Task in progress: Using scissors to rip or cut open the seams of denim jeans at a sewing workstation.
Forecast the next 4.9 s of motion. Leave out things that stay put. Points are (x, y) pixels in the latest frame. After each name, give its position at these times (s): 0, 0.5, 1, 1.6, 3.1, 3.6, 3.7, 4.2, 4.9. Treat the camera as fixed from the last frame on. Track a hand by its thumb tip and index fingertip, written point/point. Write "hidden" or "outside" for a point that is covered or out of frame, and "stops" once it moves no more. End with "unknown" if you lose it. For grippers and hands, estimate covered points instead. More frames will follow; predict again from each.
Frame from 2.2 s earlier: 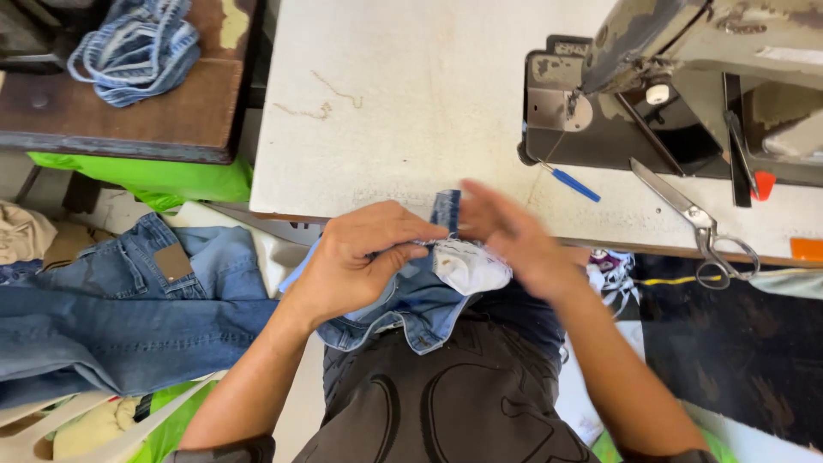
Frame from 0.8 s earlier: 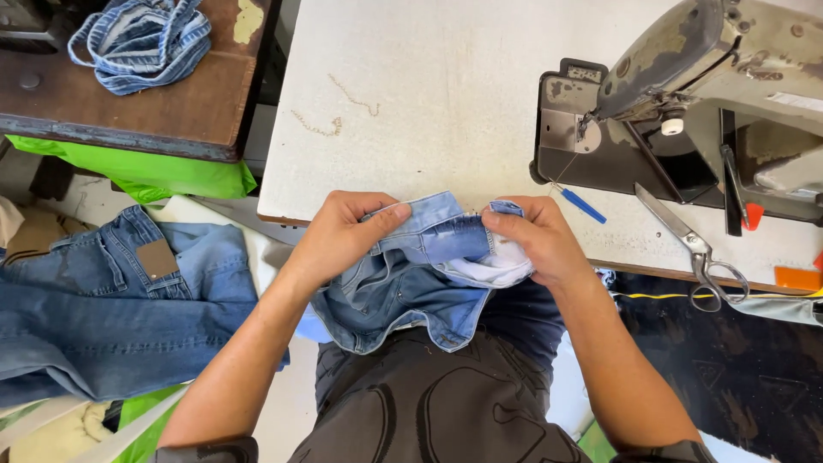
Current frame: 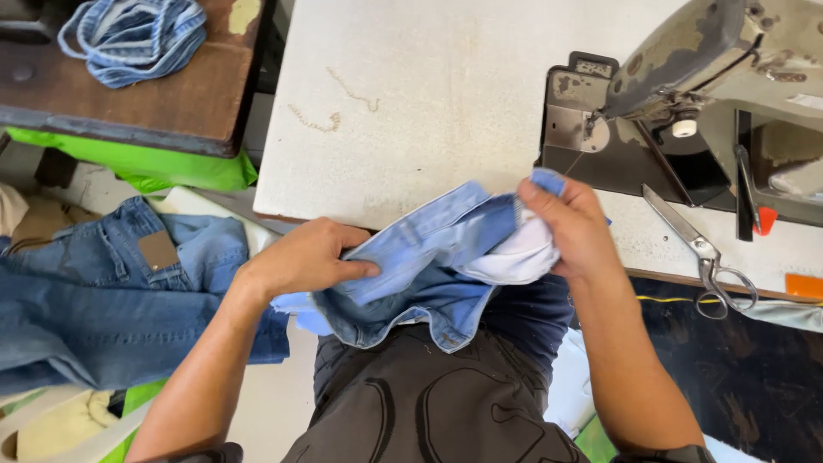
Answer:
light blue denim jeans: (424, 268) (432, 137) (399, 176) (397, 174) (290, 298) (393, 192) (405, 189) (377, 192) (375, 189)
large metal tailor's scissors: (703, 251) (703, 251) (703, 251) (703, 251) (703, 251) (703, 251) (703, 251) (687, 240) (493, 232)
left hand: (375, 264)/(371, 258) (158, 58)/(168, 19) (393, 167)/(400, 155) (450, 130)/(450, 123) (110, 290)/(108, 265) outside (479, 51)/(458, 51) (487, 140)/(468, 127) (488, 128)/(485, 138)
right hand: (515, 190)/(513, 197) outside (490, 47)/(461, 28) (394, 111)/(408, 109) (343, 145)/(283, 115) (514, 289)/(526, 315) (541, 278)/(542, 287) (680, 245)/(693, 225) (485, 185)/(486, 199)

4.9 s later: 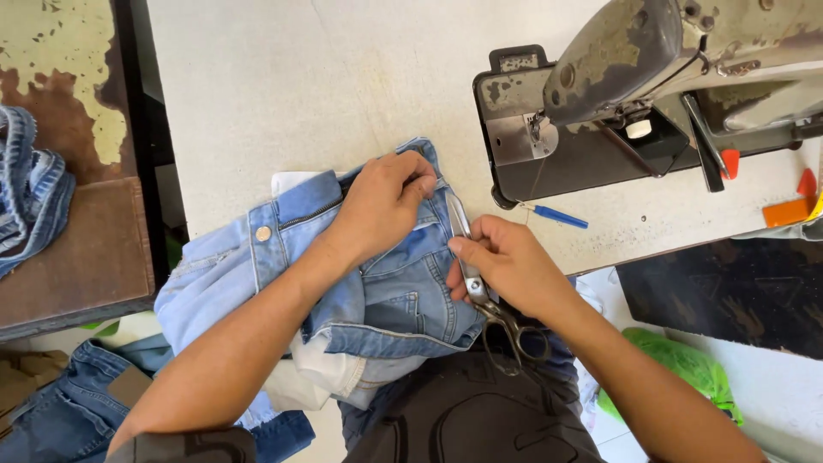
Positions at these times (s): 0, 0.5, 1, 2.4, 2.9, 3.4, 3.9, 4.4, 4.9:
light blue denim jeans: (337, 286) (333, 285) (333, 282) (342, 286) (336, 290) (332, 323) (339, 320) (339, 278) (318, 289)
large metal tailor's scissors: (476, 286) (470, 274) (469, 265) (481, 283) (496, 263) (476, 246) (494, 241) (516, 257) (524, 253)
left hand: (432, 178)/(432, 186) (428, 170)/(429, 180) (432, 186)/(430, 190) (438, 198)/(435, 203) (431, 188)/(431, 201) (359, 200)/(368, 241) (401, 223)/(403, 242) (419, 167)/(429, 172) (411, 175)/(424, 190)
right hand: (452, 244)/(457, 256) (445, 225)/(447, 234) (449, 216)/(447, 227) (465, 234)/(464, 245) (458, 230)/(457, 224) (433, 208)/(430, 206) (450, 211)/(450, 211) (504, 210)/(482, 222) (513, 197)/(482, 211)

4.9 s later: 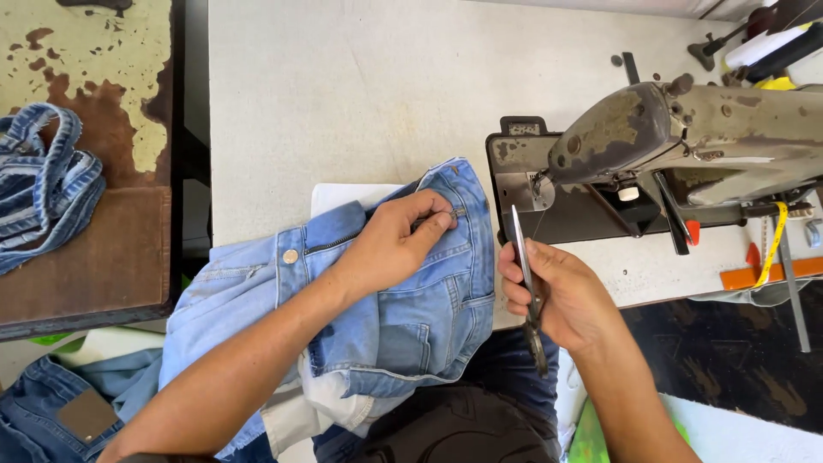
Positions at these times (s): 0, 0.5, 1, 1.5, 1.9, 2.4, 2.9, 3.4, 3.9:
light blue denim jeans: (345, 309) (340, 311) (343, 313) (337, 317) (341, 316) (347, 320) (350, 323) (374, 362) (379, 367)
large metal tailor's scissors: (529, 293) (462, 278) (480, 311) (480, 319) (481, 326) (478, 315) (488, 302) (525, 332) (555, 315)
left hand: (443, 212)/(452, 226) (439, 224)/(434, 247) (442, 228)/(447, 246) (445, 230)/(448, 246) (444, 226)/(451, 237) (450, 233)/(458, 244) (447, 230)/(451, 246) (492, 319)/(489, 328) (527, 390)/(509, 350)
right hand: (526, 240)/(496, 251) (471, 229)/(458, 245) (472, 259)/(467, 272) (467, 258)/(453, 267) (466, 255)/(444, 263) (468, 242)/(447, 255) (448, 259)/(456, 256) (472, 311)/(485, 298) (510, 287)/(508, 263)

